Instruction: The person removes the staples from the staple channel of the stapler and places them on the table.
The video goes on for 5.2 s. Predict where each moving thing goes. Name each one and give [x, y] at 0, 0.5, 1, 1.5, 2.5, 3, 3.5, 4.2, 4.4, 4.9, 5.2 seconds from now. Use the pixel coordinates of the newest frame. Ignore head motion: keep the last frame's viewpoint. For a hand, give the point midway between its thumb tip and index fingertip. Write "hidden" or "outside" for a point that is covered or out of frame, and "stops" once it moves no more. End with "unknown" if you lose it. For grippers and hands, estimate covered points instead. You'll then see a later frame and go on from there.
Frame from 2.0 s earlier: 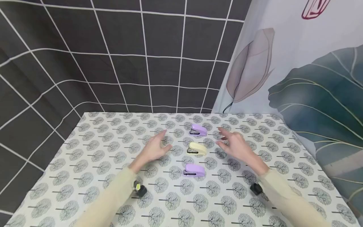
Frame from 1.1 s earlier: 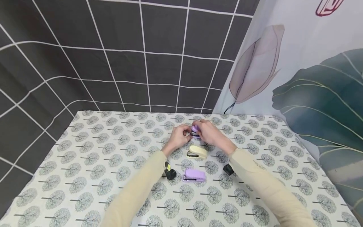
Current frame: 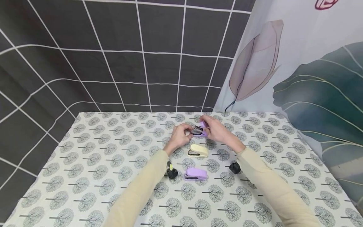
right hand: [205, 126] [213, 126] [215, 126] [217, 127] [221, 131] [217, 127] [203, 135] [201, 134] stops

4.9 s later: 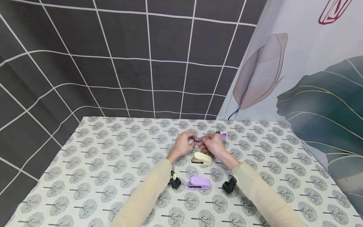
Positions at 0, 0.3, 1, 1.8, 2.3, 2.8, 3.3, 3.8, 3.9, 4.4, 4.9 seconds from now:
purple stapler: [199, 141] [197, 140] [197, 140] [199, 141] [201, 141] [204, 141] [208, 141] stops
strip of silver staples: hidden hidden [199, 138] [202, 136] [205, 134] [210, 132] [219, 130] [225, 129] [226, 130] [229, 133] [232, 135]
right hand: [204, 140] [203, 139] [202, 139] [206, 136] [209, 134] [215, 132] [223, 130] [230, 129] [231, 129] [235, 132] [238, 135]

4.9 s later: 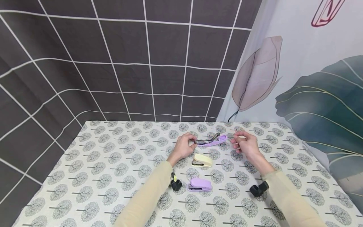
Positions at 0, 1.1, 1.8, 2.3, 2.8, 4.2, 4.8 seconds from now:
strip of silver staples: [231, 137] [229, 143] [229, 144] [229, 144] [229, 144] hidden hidden
left hand: [199, 143] [199, 143] [199, 143] [199, 143] [199, 143] [195, 161] [198, 164]
right hand: [238, 136] [235, 143] [235, 144] [235, 145] [235, 145] [207, 157] [202, 160]

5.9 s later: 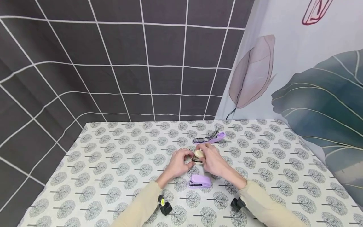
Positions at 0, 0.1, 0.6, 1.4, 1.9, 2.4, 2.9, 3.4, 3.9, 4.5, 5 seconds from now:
pale yellow stapler: [199, 156] [200, 157] [202, 157] [205, 158] [206, 158] [207, 158] [208, 158] [208, 158] [208, 158] [208, 158] [200, 160]
right hand: [203, 157] [204, 156] [209, 154] [213, 155] [217, 154] [219, 154] [222, 156] [223, 157] [224, 157] [228, 151] [204, 161]

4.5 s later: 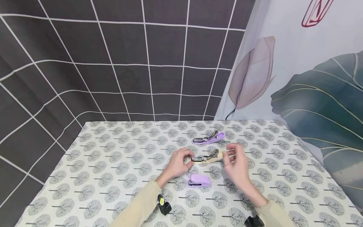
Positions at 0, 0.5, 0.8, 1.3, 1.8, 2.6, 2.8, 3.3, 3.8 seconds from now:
pale yellow stapler: [207, 158] [199, 159] [197, 159] stops
right hand: [227, 151] [203, 160] [201, 161] stops

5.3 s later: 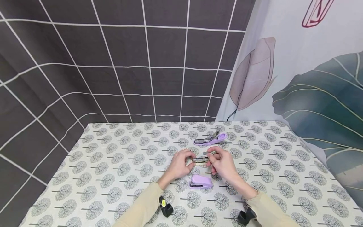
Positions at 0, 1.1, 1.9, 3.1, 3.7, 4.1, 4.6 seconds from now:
pale yellow stapler: [201, 161] [206, 160] [208, 160] stops
strip of silver staples: [206, 153] [214, 151] [221, 150] [233, 154] [235, 157] [234, 160] [233, 160]
right hand: [209, 156] [217, 153] [225, 152] [238, 155] [240, 159] [240, 161] [239, 162]

